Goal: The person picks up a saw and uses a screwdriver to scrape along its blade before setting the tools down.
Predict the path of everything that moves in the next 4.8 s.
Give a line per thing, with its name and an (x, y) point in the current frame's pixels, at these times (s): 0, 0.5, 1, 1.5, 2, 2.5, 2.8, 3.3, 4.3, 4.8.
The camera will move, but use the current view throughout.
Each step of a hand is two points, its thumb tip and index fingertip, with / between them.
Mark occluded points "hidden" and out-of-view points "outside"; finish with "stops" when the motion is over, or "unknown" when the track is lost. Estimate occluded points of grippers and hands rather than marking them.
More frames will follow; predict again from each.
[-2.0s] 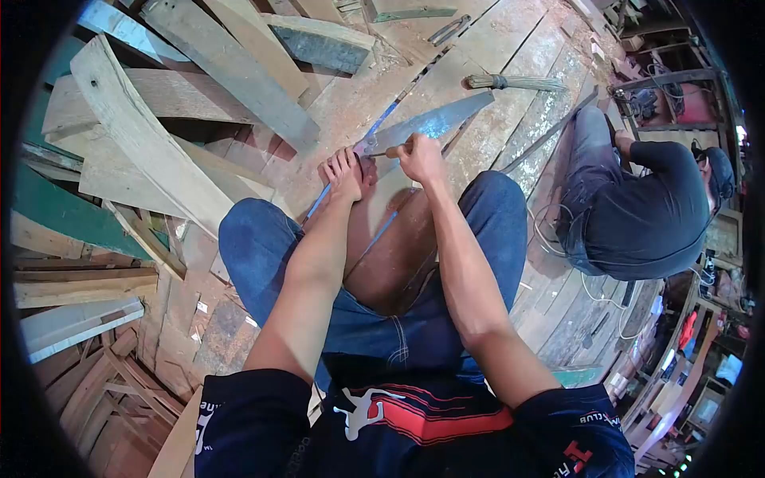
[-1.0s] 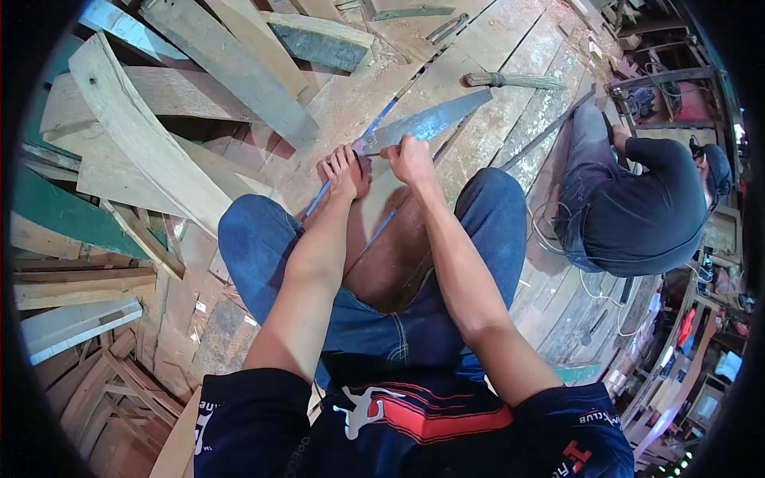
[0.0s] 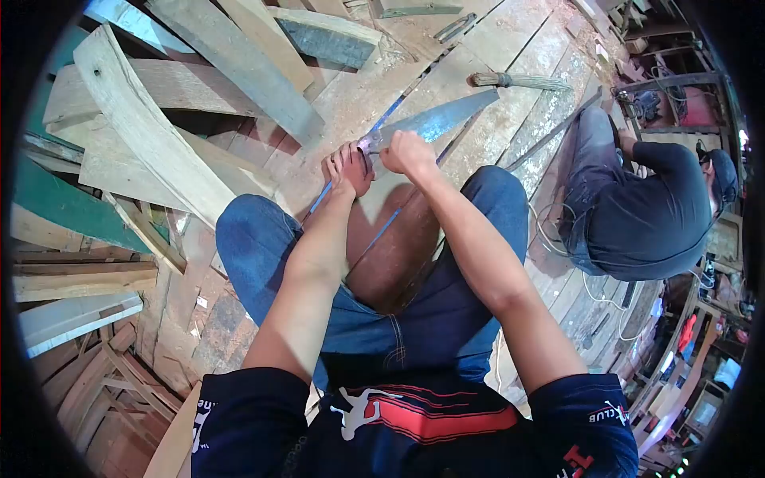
hand saw with red-brown handle: (416, 124) (421, 122) (430, 118) (424, 120) (422, 121) (418, 122) (415, 124) (419, 120) stops
right hand: (383, 150)/(400, 144) (387, 141)/(395, 140) (391, 140)/(386, 128) (386, 144)/(382, 136) (386, 147)/(384, 137) (383, 147)/(394, 131) (380, 153)/(392, 141) (382, 149)/(394, 130) (380, 148)/(393, 140) (381, 147)/(398, 135)

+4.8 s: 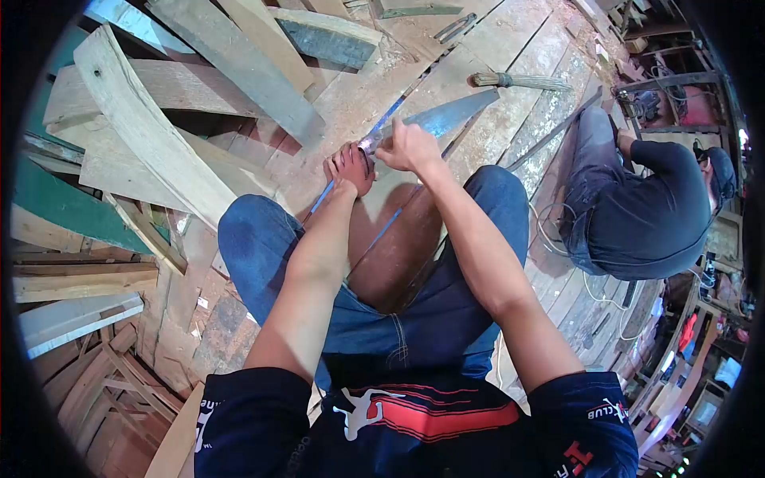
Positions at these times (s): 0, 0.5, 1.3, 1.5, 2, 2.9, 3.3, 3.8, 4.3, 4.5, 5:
hand saw with red-brown handle: (422, 121) (420, 122) (425, 120) (425, 120) (423, 120) (405, 125) (404, 126) (402, 127) (403, 126) (407, 126) (413, 128)
wooden-handled screwdriver: (386, 145) (385, 145) (388, 144) (388, 143) (385, 146) (393, 143) (387, 146) (386, 147) (387, 147) (394, 146) (403, 148)
left hand: (372, 175)/(351, 143) (373, 175)/(351, 143) (374, 174)/(351, 142) (374, 174)/(351, 143) (374, 175)/(350, 144) (374, 174)/(352, 142) (374, 175)/(352, 142) (375, 174)/(352, 142) (374, 174)/(350, 146) (374, 173)/(357, 147) (368, 166)/(370, 154)
right hand: (382, 147)/(399, 135) (379, 149)/(398, 140) (385, 144)/(396, 130) (387, 141)/(399, 130) (386, 139)/(399, 133) (390, 135)/(408, 140) (392, 136)/(409, 143) (387, 136)/(407, 145) (389, 140)/(407, 141) (396, 139)/(414, 142) (407, 138)/(424, 142)

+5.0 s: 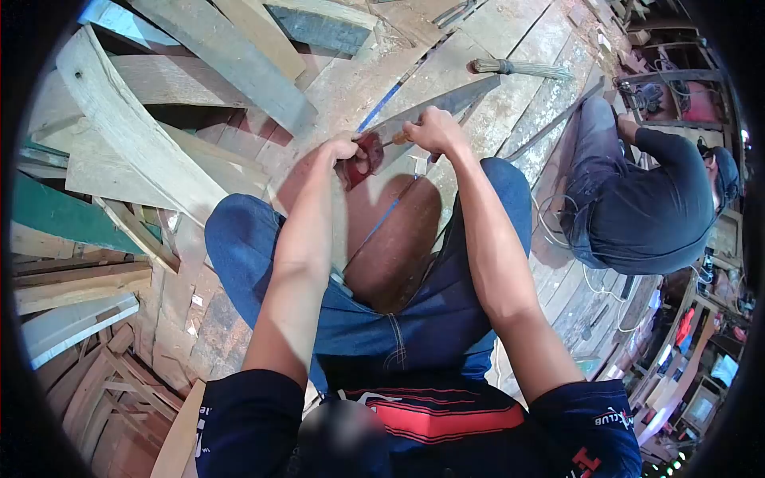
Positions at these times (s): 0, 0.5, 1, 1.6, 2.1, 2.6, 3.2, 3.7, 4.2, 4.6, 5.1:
wooden-handled screwdriver: (400, 137) (398, 143) (395, 152) (400, 156) (400, 154) (399, 154) (401, 153) (395, 158) (397, 156) (398, 154) (397, 147)
left hand: (363, 156)/(365, 144) (374, 166)/(371, 155) stops
right hand: (404, 127)/(423, 131) (400, 137)/(415, 138) (399, 151)/(415, 149) (404, 156)/(420, 156) (403, 159)/(416, 156) (403, 154)/(420, 150) (404, 147)/(426, 149) (397, 162)/(408, 158) (399, 151)/(416, 157) (399, 151)/(419, 153) (400, 152)/(409, 141)

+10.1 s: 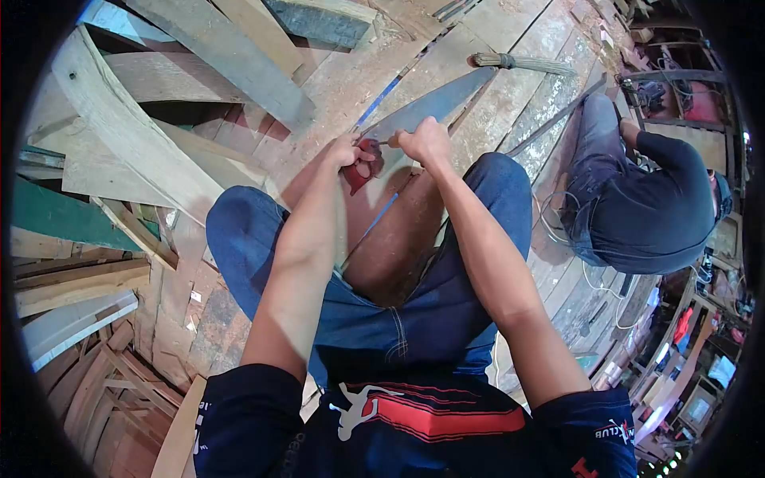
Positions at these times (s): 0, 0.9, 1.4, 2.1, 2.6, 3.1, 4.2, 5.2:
wooden-handled screwdriver: (394, 141) (401, 135) (399, 136) (398, 135) (399, 137) (401, 135) (400, 133) (410, 129)
right hand: (400, 136)/(419, 138) (403, 138)/(417, 126) (399, 137)/(417, 129) (399, 136)/(418, 131) (398, 137)/(418, 133) (400, 134)/(420, 135) (400, 132)/(415, 129) (414, 128)/(424, 122)

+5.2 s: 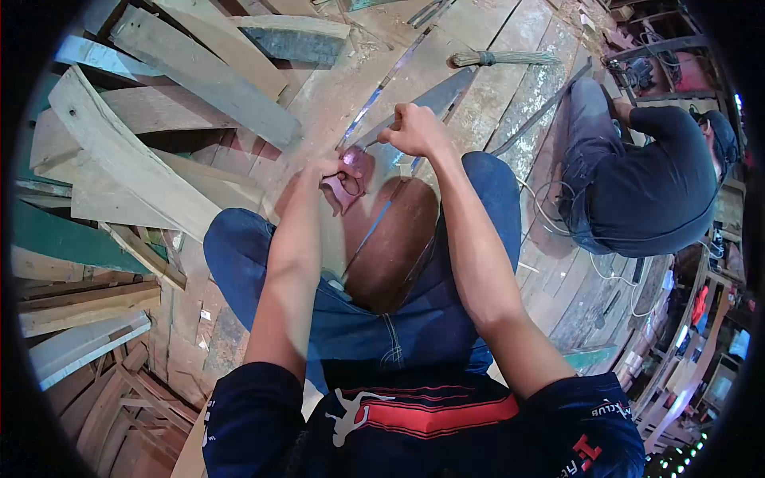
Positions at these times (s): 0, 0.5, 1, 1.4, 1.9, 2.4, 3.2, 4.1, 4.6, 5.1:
hand saw with red-brown handle: (390, 124) (383, 130) (393, 124) (384, 122) (380, 121) (379, 115) (373, 115) (388, 117) stops
wooden-handled screwdriver: (386, 135) (382, 139) (373, 162) (381, 137) (381, 126) (385, 115) (376, 123) (368, 151) stops
left hand: (357, 176)/(355, 168) (354, 178)/(351, 168) (356, 181)/(354, 170) (345, 169)/(344, 161) (336, 160)/(333, 154) (317, 155)/(323, 149) (330, 149)/(337, 147) (343, 170)/(342, 157) stops
right hand: (389, 134)/(400, 127) (383, 139)/(393, 130) (376, 163)/(381, 152) (387, 140)/(394, 131) (385, 128)/(393, 119) (388, 120)/(396, 113) (383, 126)/(389, 119) (377, 151)/(383, 142) (375, 156)/(376, 139) (369, 154)/(379, 143)

